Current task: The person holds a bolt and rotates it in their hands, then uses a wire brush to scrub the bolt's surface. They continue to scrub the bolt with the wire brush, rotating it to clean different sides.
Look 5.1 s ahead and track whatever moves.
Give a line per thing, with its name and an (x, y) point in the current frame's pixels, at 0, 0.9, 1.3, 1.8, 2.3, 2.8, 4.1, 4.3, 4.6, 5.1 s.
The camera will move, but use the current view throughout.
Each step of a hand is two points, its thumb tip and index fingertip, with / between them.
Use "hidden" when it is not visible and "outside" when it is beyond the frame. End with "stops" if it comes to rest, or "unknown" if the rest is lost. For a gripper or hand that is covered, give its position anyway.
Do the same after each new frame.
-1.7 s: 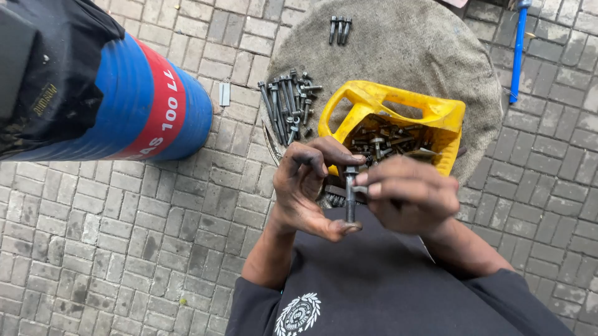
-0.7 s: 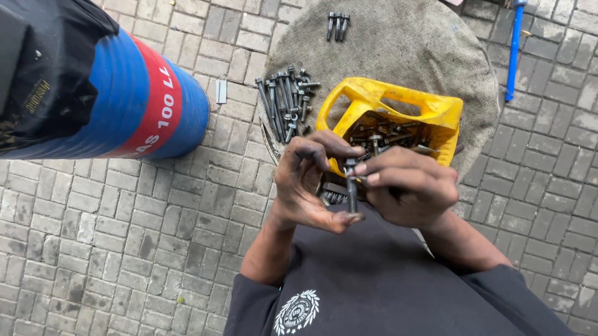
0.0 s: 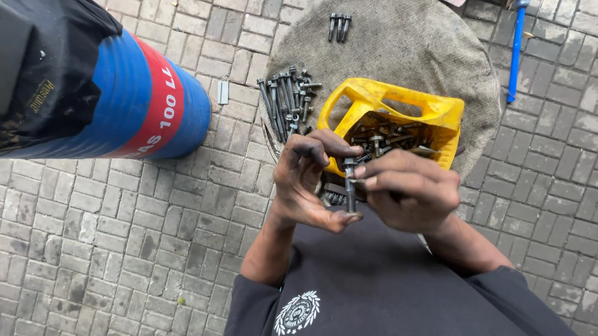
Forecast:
short flanged steel bolt: (350, 185) (350, 190) (351, 187) (351, 181) (353, 177) (345, 163) (351, 186) stops
folded piece of sandpaper: (358, 181) (358, 185) (357, 200) (358, 189) (356, 183) (348, 183) (361, 185) (357, 197) (359, 188) (358, 187)
left hand: (359, 221)/(320, 169) (357, 219)/(340, 171) (355, 219)/(339, 167) (357, 210)/(343, 161) (357, 205)/(347, 157) (351, 193)/(336, 146) (357, 216)/(344, 158) (354, 215)/(346, 157) stops
right hand: (364, 181)/(365, 188) (363, 180)/(360, 189) (368, 199)/(358, 208) (367, 191)/(354, 197) (359, 181)/(360, 192) (356, 180)/(353, 192) (364, 186)/(359, 194) (367, 199)/(356, 208) (364, 185)/(365, 194) (366, 185)/(365, 195)

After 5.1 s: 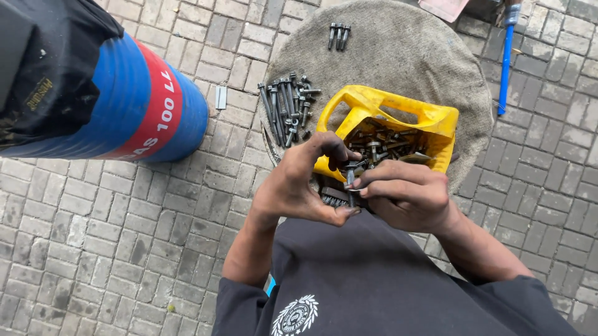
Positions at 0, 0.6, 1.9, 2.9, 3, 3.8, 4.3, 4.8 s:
folded piece of sandpaper: (356, 189) (373, 179) (383, 188) (384, 191) (383, 189) (386, 196) (391, 198) (388, 193)
left hand: (351, 212)/(343, 157) (358, 207)/(355, 157) (363, 214)/(329, 146) (365, 214)/(334, 171) (364, 217)/(334, 170) (372, 219)/(324, 161) (380, 217)/(333, 152) (377, 216)/(331, 151)
right hand: (364, 186)/(363, 195) (375, 178)/(380, 177) (367, 183)/(366, 180) (370, 182)/(367, 183) (368, 180)/(366, 181) (370, 186)/(367, 189) (375, 193)/(369, 192) (371, 185)/(366, 184)

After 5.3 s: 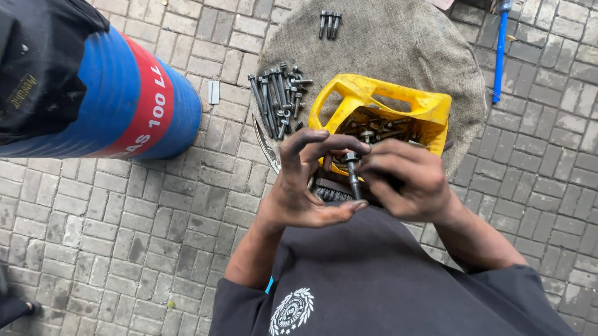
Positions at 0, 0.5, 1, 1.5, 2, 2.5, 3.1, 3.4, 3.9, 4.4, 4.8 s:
short flanged steel bolt: (353, 175) (348, 168) (348, 172) (337, 182) (320, 182) (326, 180) (363, 180) (395, 177) (419, 195) (451, 210) (435, 201)
folded piece of sandpaper: (383, 177) (379, 171) (378, 174) (368, 195) (354, 201) (358, 200) (400, 179) (429, 179) (439, 197) (464, 204) (449, 214)
left hand: (371, 206)/(326, 132) (368, 199)/(321, 124) (365, 203)/(318, 122) (350, 211)/(300, 132) (334, 209)/(283, 134) (337, 206)/(288, 133) (361, 218)/(323, 120) (391, 217)/(356, 120) (416, 233)/(380, 144) (456, 243)/(417, 198) (426, 235)/(394, 173)
right hand: (366, 170)/(361, 172) (360, 162)/(355, 164) (359, 164)/(357, 165) (350, 180)/(343, 185) (339, 186)/(334, 191) (345, 188)/(337, 188) (393, 183)/(393, 176) (406, 178)/(412, 168) (425, 199)/(449, 205) (441, 202)/(469, 217) (428, 213)/(450, 228)

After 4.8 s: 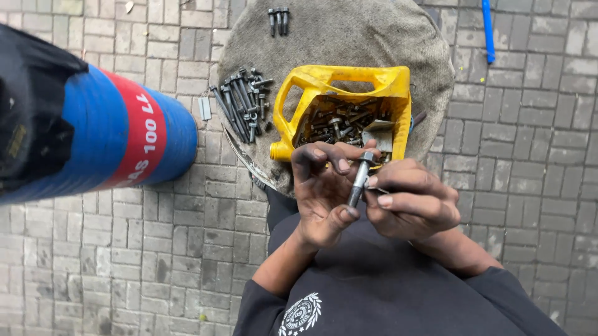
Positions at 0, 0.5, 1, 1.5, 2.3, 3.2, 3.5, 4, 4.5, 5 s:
short flanged steel bolt: (360, 179) (281, 179) (286, 165) (296, 124) (299, 126) (305, 117) (309, 115) (311, 115) (306, 124) (305, 127)
folded piece of sandpaper: (379, 190) (297, 176) (310, 167) (318, 128) (314, 110) (323, 115) (315, 119) (313, 125) (320, 109) (319, 115)
left hand: (354, 214)/(319, 159) (274, 224)/(257, 137) (281, 212)/(258, 129) (295, 170)/(280, 91) (311, 161)/(255, 98) (312, 148)/(264, 98) (314, 150)/(269, 102) (310, 154)/(270, 99) (309, 158)/(265, 102) (310, 159)/(264, 104)
right hand: (359, 192)/(381, 204) (290, 172)/(297, 169) (293, 156)/(298, 155) (309, 123)/(319, 119) (310, 115)/(311, 121) (323, 144)/(331, 134) (318, 153)/(320, 137) (315, 155)/(319, 138) (322, 134)/(326, 124) (317, 118)/(318, 129)

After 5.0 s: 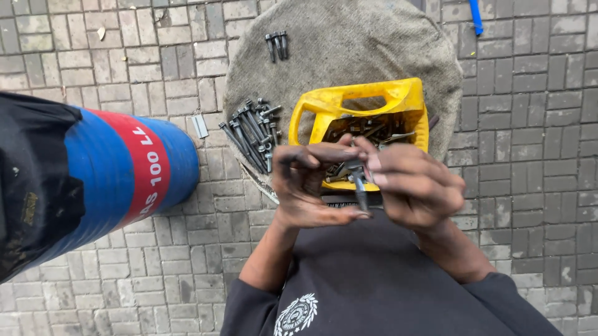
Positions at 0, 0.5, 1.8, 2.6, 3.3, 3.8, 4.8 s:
short flanged steel bolt: (360, 187) (343, 185) (352, 207) (304, 163) (275, 144) (284, 104) (295, 43)
folded piece of sandpaper: (370, 170) (388, 171) (376, 206) (360, 194) (291, 182) (298, 151) (312, 78)
left hand: (369, 218)/(313, 168) (347, 226)/(303, 159) (364, 239)/(313, 186) (326, 185)/(278, 152) (274, 146)/(270, 121) (244, 101)/(239, 86) (220, 120)/(218, 118)
right hand: (368, 173)/(371, 185) (386, 169)/(401, 159) (365, 203)/(360, 207) (353, 185)/(345, 183) (284, 154)/(278, 160) (285, 109)/(283, 115) (296, 49)/(298, 55)

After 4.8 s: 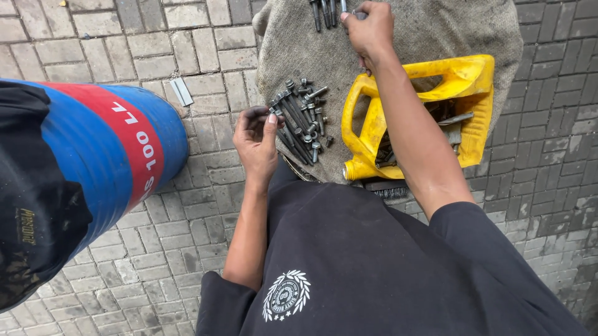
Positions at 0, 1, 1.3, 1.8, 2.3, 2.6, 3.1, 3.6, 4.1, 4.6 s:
short flanged steel bolt: (344, 7) (349, 19) stops
folded piece of sandpaper: (363, 51) (433, 120) (422, 157) (429, 168) (415, 163) (418, 171) (383, 191) (374, 189) (375, 197) (384, 175)
long steel bolt: hidden hidden hidden (289, 129) (312, 137) (338, 168) (344, 176) (357, 169) (377, 169) (366, 147)
left hand: (273, 116)/(268, 113) (281, 129)/(275, 117) (275, 112)/(273, 97) (292, 93)/(282, 90) (308, 130)/(299, 118) (307, 155)/(312, 150) (327, 169)/(332, 178) (343, 183)/(359, 184) (346, 186)/(359, 215) (330, 173)/(362, 180)
right hand: (344, 14)/(347, 21) (441, 118)/(455, 87) (429, 147)/(435, 141) (436, 160)/(438, 143) (429, 160)/(433, 154) (409, 172)/(417, 168) (376, 183)/(372, 172) (365, 207)/(359, 169) (370, 216)/(359, 173) (370, 197)/(356, 152)

